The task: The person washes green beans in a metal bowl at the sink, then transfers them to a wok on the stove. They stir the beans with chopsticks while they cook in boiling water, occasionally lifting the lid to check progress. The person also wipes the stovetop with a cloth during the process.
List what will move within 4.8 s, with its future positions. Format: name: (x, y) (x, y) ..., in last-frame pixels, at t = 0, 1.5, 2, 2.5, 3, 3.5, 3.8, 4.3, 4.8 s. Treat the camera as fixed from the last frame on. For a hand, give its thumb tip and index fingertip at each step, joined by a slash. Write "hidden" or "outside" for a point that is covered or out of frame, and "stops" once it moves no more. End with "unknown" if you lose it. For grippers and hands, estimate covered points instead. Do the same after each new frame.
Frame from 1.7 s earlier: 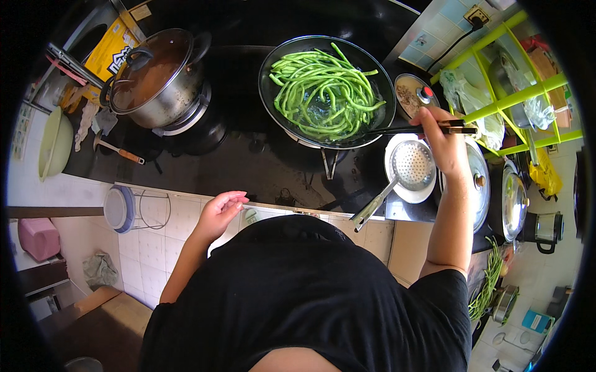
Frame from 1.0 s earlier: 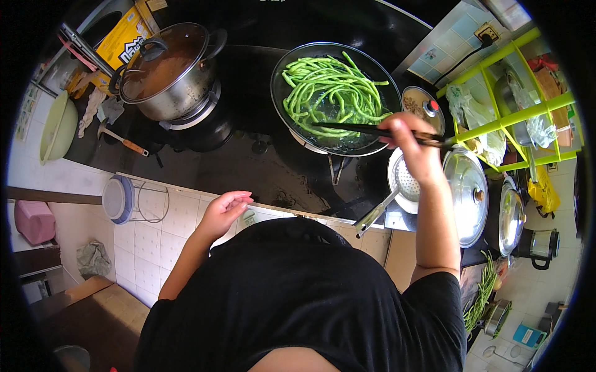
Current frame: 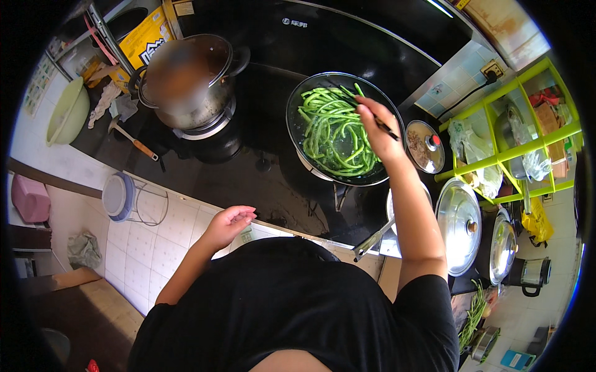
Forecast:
long black chopsticks: (363, 110) (398, 139) (383, 156) (404, 165) (384, 166) (376, 165) (403, 149) (363, 143) (366, 160)
right hand: (361, 109)/(358, 104) (398, 140)/(398, 135) (381, 157)/(380, 151) (398, 156)/(395, 149) (388, 166)/(384, 160) (378, 169)/(374, 162) (399, 140)/(395, 137) (371, 149)/(366, 141) (371, 160)/(364, 155)

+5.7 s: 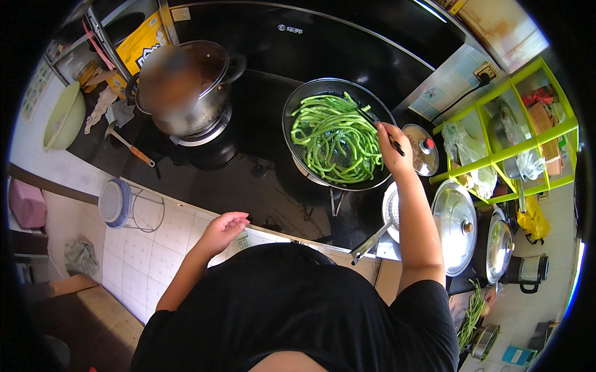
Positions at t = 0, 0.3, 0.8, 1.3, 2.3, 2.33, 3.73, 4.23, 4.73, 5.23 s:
long black chopsticks: (380, 130) (401, 132) (397, 126) (436, 108) (418, 165) (419, 163) (391, 180) (392, 172) (377, 155) (373, 118)
right hand: (382, 128)/(381, 125) (411, 124)/(404, 127) (404, 116)/(394, 115) (474, 129)/(451, 116) (423, 156)/(414, 158) (422, 155)/(413, 156) (391, 173)/(391, 173) (393, 169)/(392, 169) (375, 151)/(374, 149) (369, 115)/(368, 115)

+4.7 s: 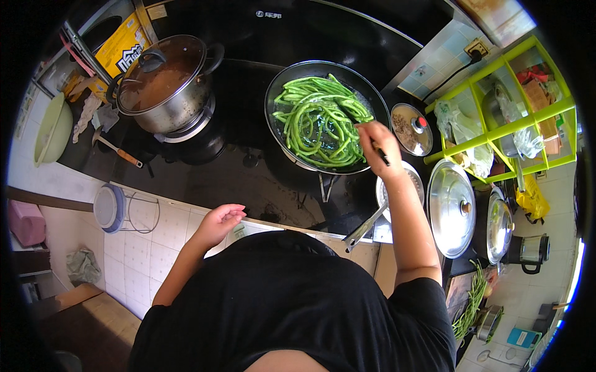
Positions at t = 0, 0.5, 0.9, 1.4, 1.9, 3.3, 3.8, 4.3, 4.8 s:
long black chopsticks: (366, 136) (360, 98) (342, 115) (341, 121) (361, 150) (374, 162) (396, 168) (387, 130) (390, 142)
right hand: (364, 132)/(363, 130) (355, 95)/(355, 95) (346, 111)/(342, 111) (346, 120)/(343, 117) (367, 151)/(362, 147) (377, 153)/(374, 156) (391, 157)/(391, 157) (392, 125)/(388, 127) (393, 133)/(387, 136)

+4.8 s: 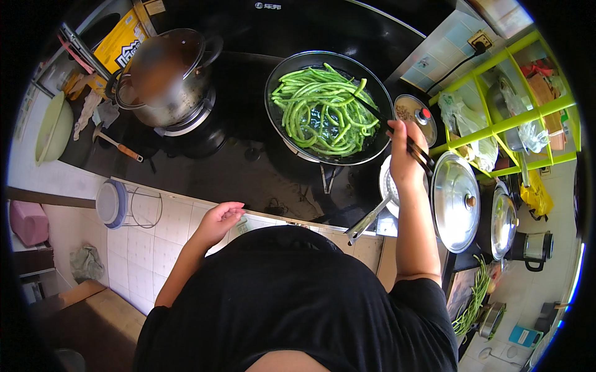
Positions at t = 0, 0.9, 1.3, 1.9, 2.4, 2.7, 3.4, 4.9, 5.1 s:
long black chopsticks: (393, 132) (382, 157) (381, 153) (383, 146) (394, 146) (381, 152) (382, 121) (373, 145) (370, 137)
right hand: (396, 123)/(390, 126) (385, 163)/(384, 157) (387, 150)/(385, 150) (385, 142)/(385, 143) (393, 143)/(392, 142) (382, 153)/(384, 151) (419, 127)/(400, 125) (387, 149)/(382, 148) (372, 142)/(371, 139)

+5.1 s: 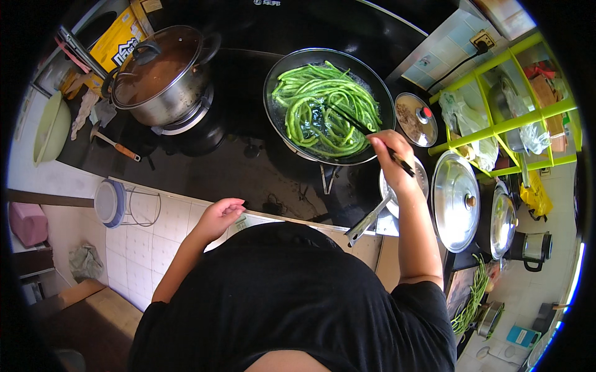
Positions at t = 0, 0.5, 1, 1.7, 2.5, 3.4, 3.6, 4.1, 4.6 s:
long black chopsticks: (371, 138) (373, 118) (376, 114) (363, 94) (357, 88) (433, 72) (430, 123) (367, 136) (410, 115)
left hand: (240, 212)/(243, 204) (237, 216)/(241, 206) (234, 220)/(236, 211) (234, 224)/(237, 215) (229, 224)/(232, 215) (233, 216)/(236, 209) (234, 213)/(237, 205) (240, 210)/(243, 202) (235, 220)/(238, 213)
right hand: (372, 142)/(372, 139) (373, 117)/(371, 115) (379, 110)/(377, 109) (368, 95)/(365, 93) (372, 79)/(361, 86) (477, 103)/(453, 91) (451, 117)/(433, 116) (374, 139)/(369, 136) (410, 101)/(401, 103)

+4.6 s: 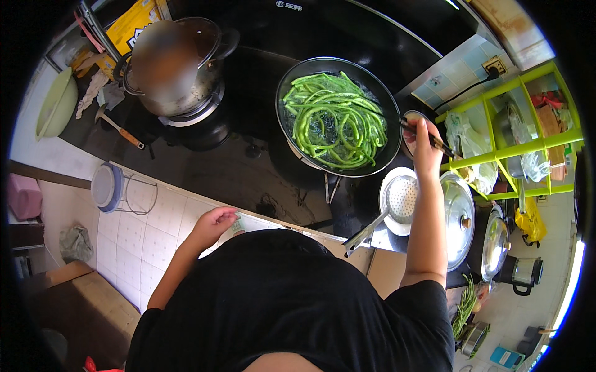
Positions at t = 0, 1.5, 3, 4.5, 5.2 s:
long black chopsticks: (417, 134) (383, 150) (395, 169) (376, 124) (379, 142)
left hand: (234, 219)/(236, 212) (236, 222)/(238, 215) (234, 220)/(237, 213) (233, 222)/(235, 214) (241, 175)/(245, 166)
right hand: (418, 120)/(409, 121) (396, 148)/(387, 149) (404, 163)/(399, 162) (379, 127)/(376, 123) (419, 146)/(395, 145)

